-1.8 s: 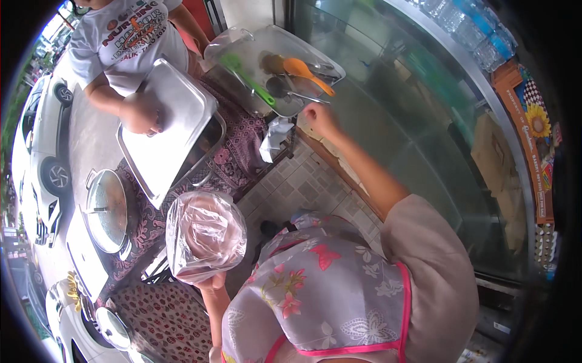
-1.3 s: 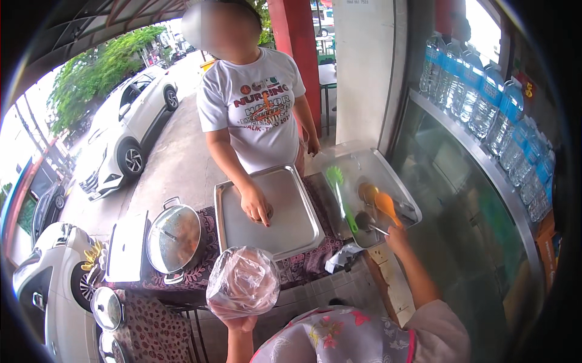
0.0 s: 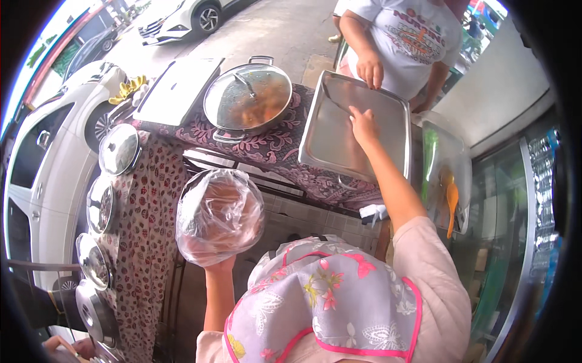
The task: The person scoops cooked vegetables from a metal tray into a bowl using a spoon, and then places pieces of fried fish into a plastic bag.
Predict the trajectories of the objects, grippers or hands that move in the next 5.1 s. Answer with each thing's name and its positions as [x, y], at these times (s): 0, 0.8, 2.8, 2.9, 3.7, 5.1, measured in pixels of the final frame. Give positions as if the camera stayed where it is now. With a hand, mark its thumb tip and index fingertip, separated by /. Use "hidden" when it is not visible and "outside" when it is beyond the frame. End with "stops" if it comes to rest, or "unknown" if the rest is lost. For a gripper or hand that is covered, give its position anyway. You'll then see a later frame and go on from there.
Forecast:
small brown bowl: [221, 216] [177, 184] hidden hidden [297, 132] [289, 127]
clear plastic bag: [220, 216] [176, 185] hidden hidden [296, 132] [288, 127]
metal serving ladle: hidden hidden [419, 159] [421, 158] [411, 124] [410, 117]
rectangular steel tray lid: [356, 127] [334, 126] [178, 89] stops
left hand: [189, 234]/[202, 208] [146, 212]/[160, 182] unknown
right hand: [354, 119]/[353, 109] [347, 123]/[338, 102] [430, 184]/[432, 184] [432, 180]/[434, 179] [426, 129]/[426, 128] [418, 129]/[417, 130]

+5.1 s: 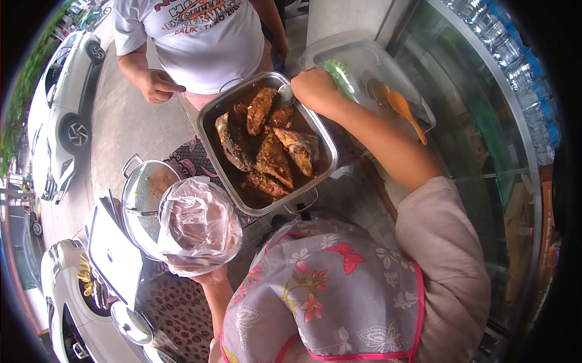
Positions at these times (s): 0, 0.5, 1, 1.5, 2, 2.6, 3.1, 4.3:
small brown bowl: [201, 225] [201, 215] [193, 209] [199, 175] [232, 139] [223, 175] [205, 190] [204, 187]
clear plastic bag: [200, 226] [200, 216] [192, 210] [197, 176] [227, 140] [221, 178] [203, 192] [200, 191]
metal serving ladle: [287, 92] [275, 111] [270, 121] [278, 107] [275, 102] [254, 101] [258, 109] [264, 116]
sauce-covered fried fish piece: [260, 109] [246, 120] [241, 120] [249, 108] [239, 114] [232, 172] [208, 189] [205, 186]
left hand: [168, 258]/[178, 229] [168, 251]/[181, 221] [160, 240]/[172, 213] [165, 203]/[183, 174] [201, 136]/[222, 119] [189, 186]/[204, 164] [171, 210]/[181, 185] [174, 207]/[181, 185]
right hand: [306, 90]/[307, 91] [297, 117]/[298, 118] [284, 121]/[287, 121] [296, 106]/[296, 103] [304, 93]/[302, 89] [296, 83]/[295, 77] [285, 108]/[285, 104] [293, 114]/[294, 112]

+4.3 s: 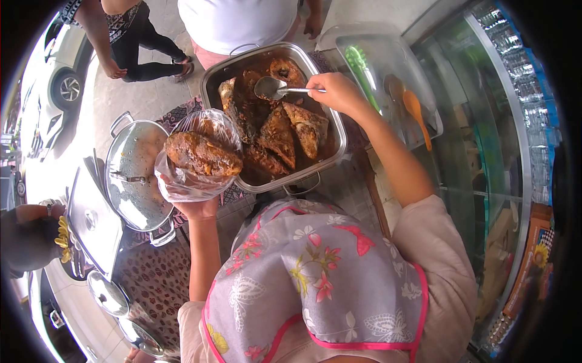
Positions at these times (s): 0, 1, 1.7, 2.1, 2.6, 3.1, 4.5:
small brown bowl: [202, 156] [199, 157] [222, 133] [244, 117] [235, 124] [216, 139] [264, 131]
clear plastic bag: [197, 160] [197, 159] [219, 137] [239, 122] [233, 127] [213, 142] [260, 137]
metal serving ladle: [279, 89] [283, 97] [269, 63] [243, 73] [281, 72] [325, 132] [282, 97]
sauce-covered fried fish piece: [203, 154] [203, 151] [225, 124] [252, 107] [238, 116] [217, 132] [274, 124]
left hand: [166, 175]/[177, 152] [167, 182]/[175, 151] [189, 143]/[200, 122] [207, 120]/[222, 103] [198, 130]/[215, 108] [176, 152]/[193, 127] [223, 132]/[242, 110]
right hand: [311, 93]/[312, 91] [305, 89]/[302, 86] [316, 45]/[312, 42] [307, 66]/[301, 61] [340, 72]/[336, 65] [357, 114]/[356, 114] [321, 59]/[315, 56]

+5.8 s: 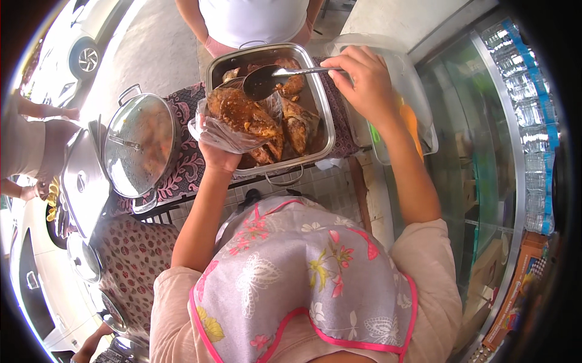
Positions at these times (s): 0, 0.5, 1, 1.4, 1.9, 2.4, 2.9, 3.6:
small brown bowl: [238, 120] [215, 124] [217, 126] [255, 119] [258, 113] [227, 112] [218, 114] [281, 158]
clear plastic bag: [234, 125] [212, 126] [214, 128] [251, 124] [253, 117] [224, 114] [215, 116] [274, 160]
metal serving ladle: [276, 74] [310, 137] [309, 126] [283, 88] [283, 78] [311, 91] [314, 108] hidden
sauce-covered fried fish piece: [244, 113] [218, 121] [222, 124] [260, 118] [265, 115] [230, 110] [222, 112] [279, 159]
left hand: [202, 115]/[221, 98] [177, 130]/[198, 108] [181, 131]/[201, 112] [216, 114]/[238, 100] [221, 108]/[242, 93] [191, 115]/[213, 97] [181, 119]/[202, 99] [246, 136]/[267, 113]
right hand: [338, 71]/[333, 65] [328, 122]/[327, 122] [340, 101]/[335, 100] [325, 63]/[324, 61] [338, 68]/[332, 61] [346, 118]/[340, 109] [331, 138]/[330, 129] [238, 116]/[236, 125]

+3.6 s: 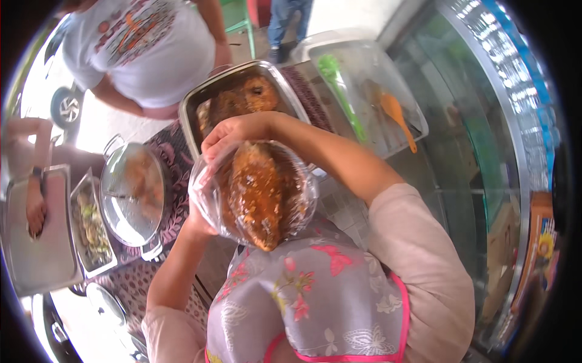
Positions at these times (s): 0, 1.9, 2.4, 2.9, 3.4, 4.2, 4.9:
small brown bowl: [257, 193] [186, 190] [166, 201] [166, 193] [174, 204] [176, 197] [177, 200]
clear plastic bag: [253, 193] [186, 184] [167, 196] [167, 188] [177, 187] [178, 180] [184, 186]
metal serving ladle: hidden [299, 127] [299, 127] [299, 127] [299, 127] [299, 127] [301, 115]
sauce-covered fried fish piece: [256, 194] [193, 190] [174, 202] [175, 193] [185, 196] [181, 189] [186, 191]
left hand: [216, 182]/[234, 149] [160, 198]/[168, 179] [142, 215]/[150, 195] [140, 206]/[150, 186] [154, 213]/[162, 192] [157, 210]/[172, 185] [154, 214]/[166, 189]
right hand: [209, 158]/[210, 166] [300, 113]/[304, 109] [308, 106]/[311, 105] [283, 114]/[288, 104] [177, 161]/[180, 167] [190, 235]/[184, 224] [325, 124]/[325, 121]

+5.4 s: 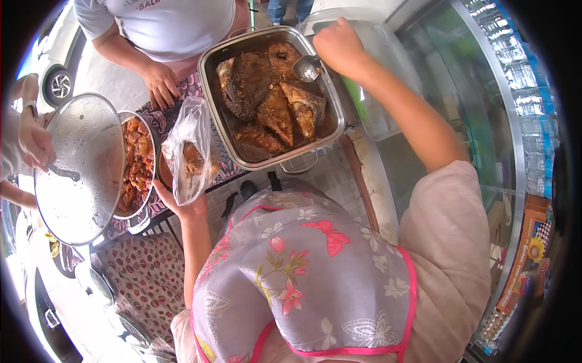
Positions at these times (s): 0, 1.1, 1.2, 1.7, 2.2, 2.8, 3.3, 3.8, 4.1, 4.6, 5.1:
small brown bowl: [180, 163] [185, 156] [185, 153] [206, 115] [226, 102] [208, 105] [188, 119] [180, 131] [184, 124] [205, 107] [205, 107]
clear plastic bag: [190, 151] [198, 143] [197, 140] [224, 98] [245, 98] [228, 89] [199, 104] [190, 112] [199, 106] [219, 89] [219, 94]
metal serving ladle: [311, 65] [321, 82] [323, 80] [299, 62] [301, 67] [304, 73] [268, 136] [267, 137] [281, 111] [266, 79] [218, 88]
sauce-covered fried fish piece: [196, 159] [201, 152] [201, 148] [227, 107] [248, 96] [231, 97] [202, 107] [193, 116] [203, 112] [219, 98] [222, 100]
left hand: [153, 181]/[171, 152] [157, 173]/[176, 143] [157, 169]/[175, 140] [178, 128]/[199, 103] [198, 109]/[220, 85] [180, 116]/[201, 90] [158, 134]/[178, 102] [150, 149]/[167, 119] [158, 141]/[177, 111] [174, 121]/[191, 95] [176, 118]/[196, 90]
right hand: [326, 46]/[329, 51] [352, 77]/[353, 78] [356, 74]/[356, 75] [353, 46]/[350, 46] [305, 54]/[311, 52] [367, 67]/[362, 64] [297, 125]/[299, 124] [299, 119]/[296, 118] [319, 91]/[314, 90] [312, 49]/[311, 51] [239, 61]/[239, 50]

